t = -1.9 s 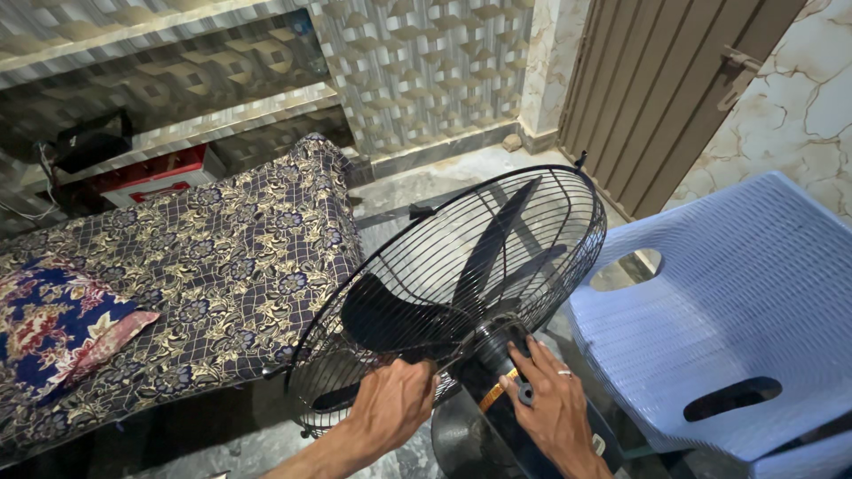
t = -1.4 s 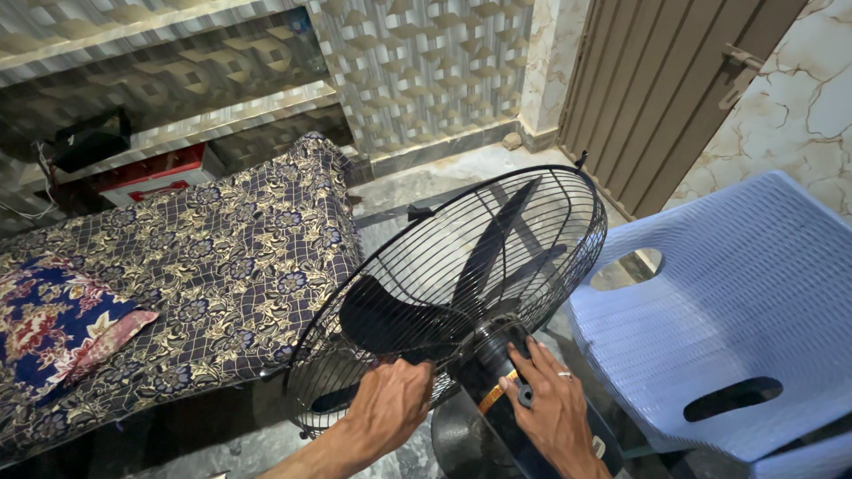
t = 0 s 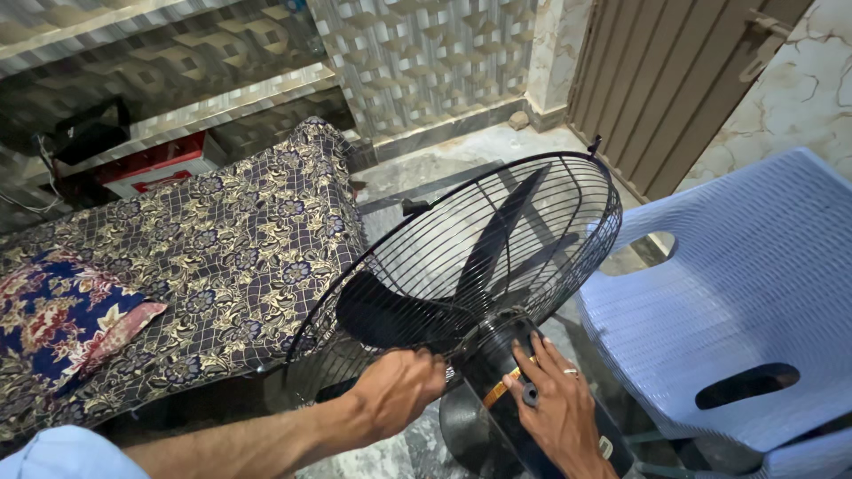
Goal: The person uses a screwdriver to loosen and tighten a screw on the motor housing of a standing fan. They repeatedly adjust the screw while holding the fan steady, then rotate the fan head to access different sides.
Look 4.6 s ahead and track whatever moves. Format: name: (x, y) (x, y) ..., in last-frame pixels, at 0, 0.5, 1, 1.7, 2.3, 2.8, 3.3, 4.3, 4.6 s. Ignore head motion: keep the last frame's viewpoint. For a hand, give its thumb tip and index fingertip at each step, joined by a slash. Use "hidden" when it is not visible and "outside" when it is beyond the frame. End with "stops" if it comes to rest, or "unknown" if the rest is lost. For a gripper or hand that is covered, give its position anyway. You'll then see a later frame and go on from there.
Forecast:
screwdriver: (443, 358) (444, 355) (441, 357) (443, 357) (440, 358) (451, 376) (472, 406) (477, 427) (478, 427)
left hand: (418, 384)/(422, 371) (423, 381)/(420, 382) (417, 385)/(419, 364) (418, 383)/(422, 366) (419, 386)/(419, 377) (444, 405)/(446, 372) (458, 432)/(461, 398) (460, 441)/(474, 438) (460, 442)/(474, 437)
right hand: (508, 379)/(518, 344) (508, 380)/(517, 343) (508, 381)/(516, 346) (508, 380)/(517, 344) (509, 380)/(516, 345) (502, 393)/(511, 341) (531, 366)/(514, 353) (522, 377)/(511, 357) (527, 371)/(514, 361)

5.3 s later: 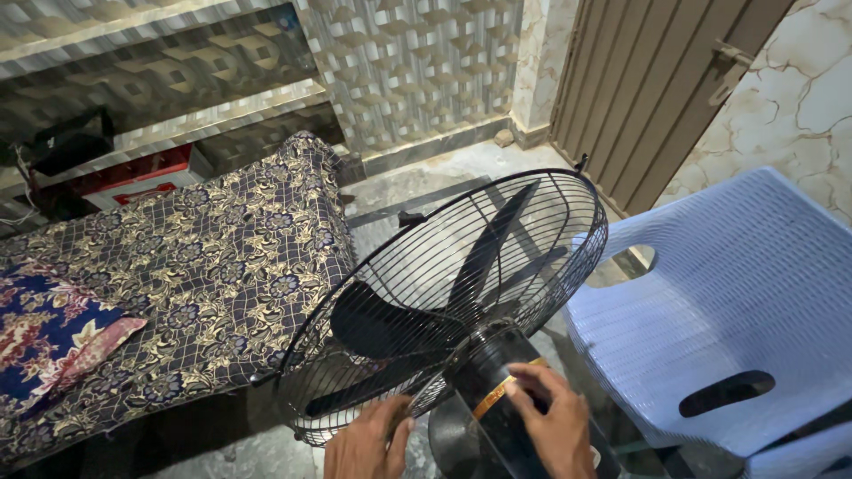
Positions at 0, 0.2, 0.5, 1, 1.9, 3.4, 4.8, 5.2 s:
black standing fan: (465, 331) (463, 333) (462, 331) (461, 331) (463, 334) (463, 332) (466, 337) (480, 324)
screwdriver: (403, 407) (415, 389) (421, 381) (423, 379) (433, 371) (428, 381) (428, 396) (460, 411)
left hand: (407, 423)/(403, 398) (409, 408)/(409, 391) (403, 411)/(414, 386) (398, 409)/(410, 386) (411, 399)/(413, 381) (401, 409)/(414, 387) (432, 403)/(426, 391) (465, 421)/(461, 400)
right hand: (509, 388)/(513, 371) (498, 400)/(504, 372) (497, 400)/(503, 373) (495, 400)/(501, 372) (498, 360)/(522, 325) (485, 393)/(516, 321) (487, 394)/(521, 324) (493, 406)/(508, 352)

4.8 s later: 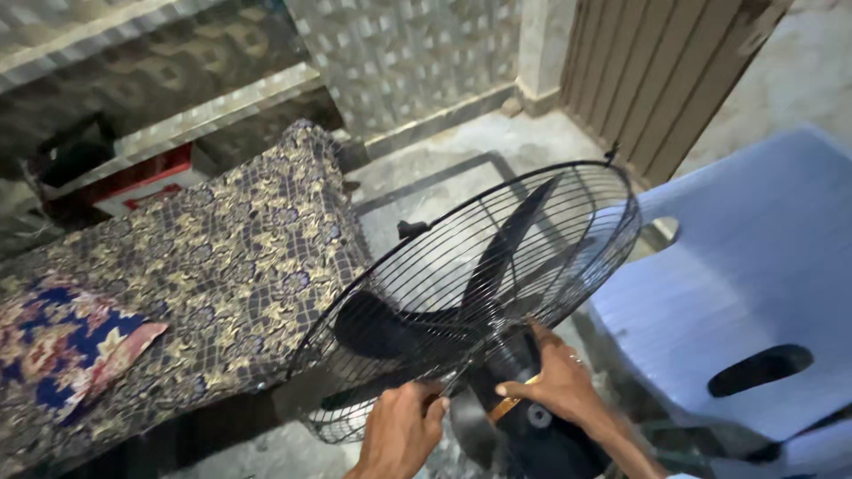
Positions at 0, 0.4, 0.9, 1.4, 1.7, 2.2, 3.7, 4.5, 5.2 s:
black standing fan: (479, 329) (493, 318) (476, 323) stops
screwdriver: (441, 395) (475, 408) (484, 424) (517, 381) (540, 351) (535, 397) stops
left hand: (445, 402)/(438, 389) (481, 418)/(475, 396) (489, 442)/(481, 409) (514, 409)/(503, 393) (546, 383)/(535, 367) (530, 402)/(532, 363) (543, 404)/(534, 375) (532, 405)/(555, 370) (532, 405)/(542, 371)
right hand: (502, 388)/(536, 313) (509, 403)/(523, 345) (513, 408)/(523, 384) (525, 407)/(524, 382) (529, 406)/(533, 383) (531, 402)/(536, 383) (526, 397)/(538, 381) (530, 402)/(539, 378) (530, 403)/(537, 382)

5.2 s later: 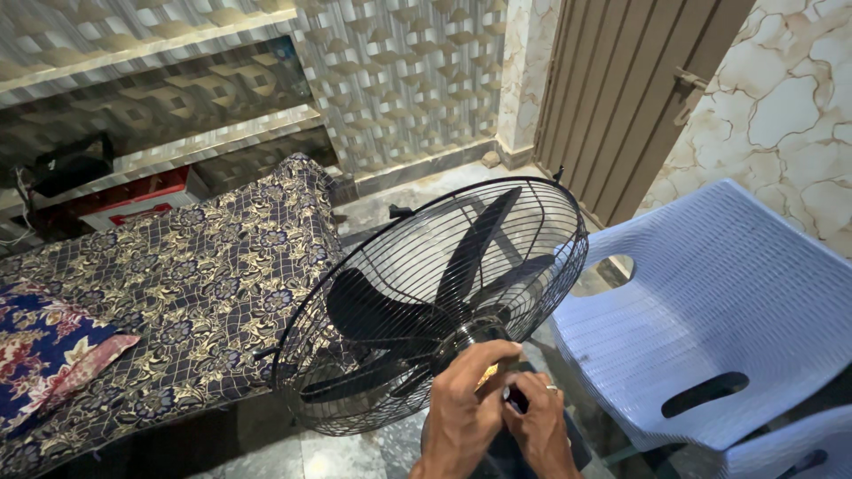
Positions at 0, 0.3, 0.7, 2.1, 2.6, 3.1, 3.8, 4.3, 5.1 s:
left hand: (501, 378)/(510, 346) (518, 379)/(515, 354) (520, 381)/(523, 352) (507, 374)/(517, 343) (510, 377)/(521, 349) (506, 373)/(517, 342) (510, 366)/(512, 337) (515, 376)/(526, 346) (508, 370)/(525, 340)

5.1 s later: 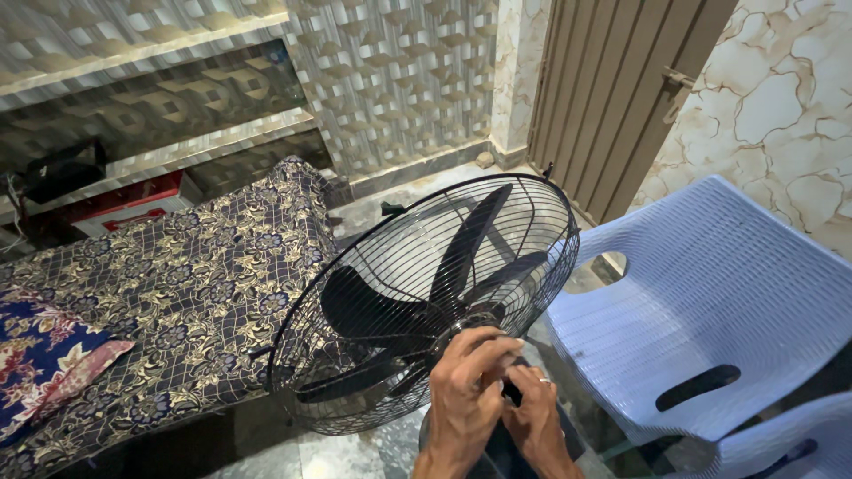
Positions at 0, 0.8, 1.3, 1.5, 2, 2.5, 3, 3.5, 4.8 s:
screwdriver: (502, 367) (501, 367) (498, 363) (499, 367) (498, 361) (493, 361) (491, 347) stops
left hand: (496, 364)/(512, 334) (510, 371)/(514, 338) (511, 367)/(510, 336) (492, 370)/(513, 336) (516, 360)/(511, 333) (506, 359)/(504, 334) (510, 329)/(506, 346) (519, 333)/(507, 355) (520, 322)/(510, 358)

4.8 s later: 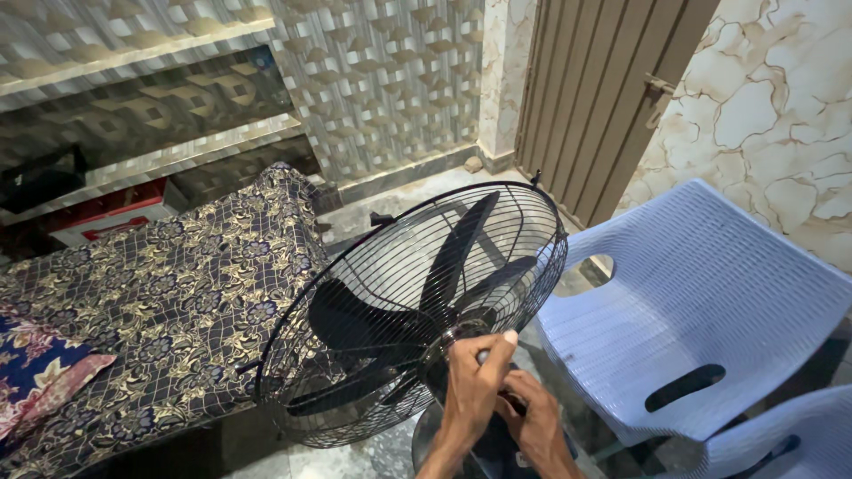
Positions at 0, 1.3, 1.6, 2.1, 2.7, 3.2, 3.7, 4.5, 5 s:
screwdriver: (485, 358) (487, 360) (486, 351) (509, 401) (503, 392) hidden hidden hidden (492, 337)
left hand: (511, 335)/(501, 371) (509, 339)/(502, 372) (512, 338)/(497, 372) (524, 319)/(504, 367) (515, 314)/(495, 364) (521, 318)/(514, 364) (522, 313)/(505, 366) (515, 308)/(508, 356) (510, 303)/(507, 343)

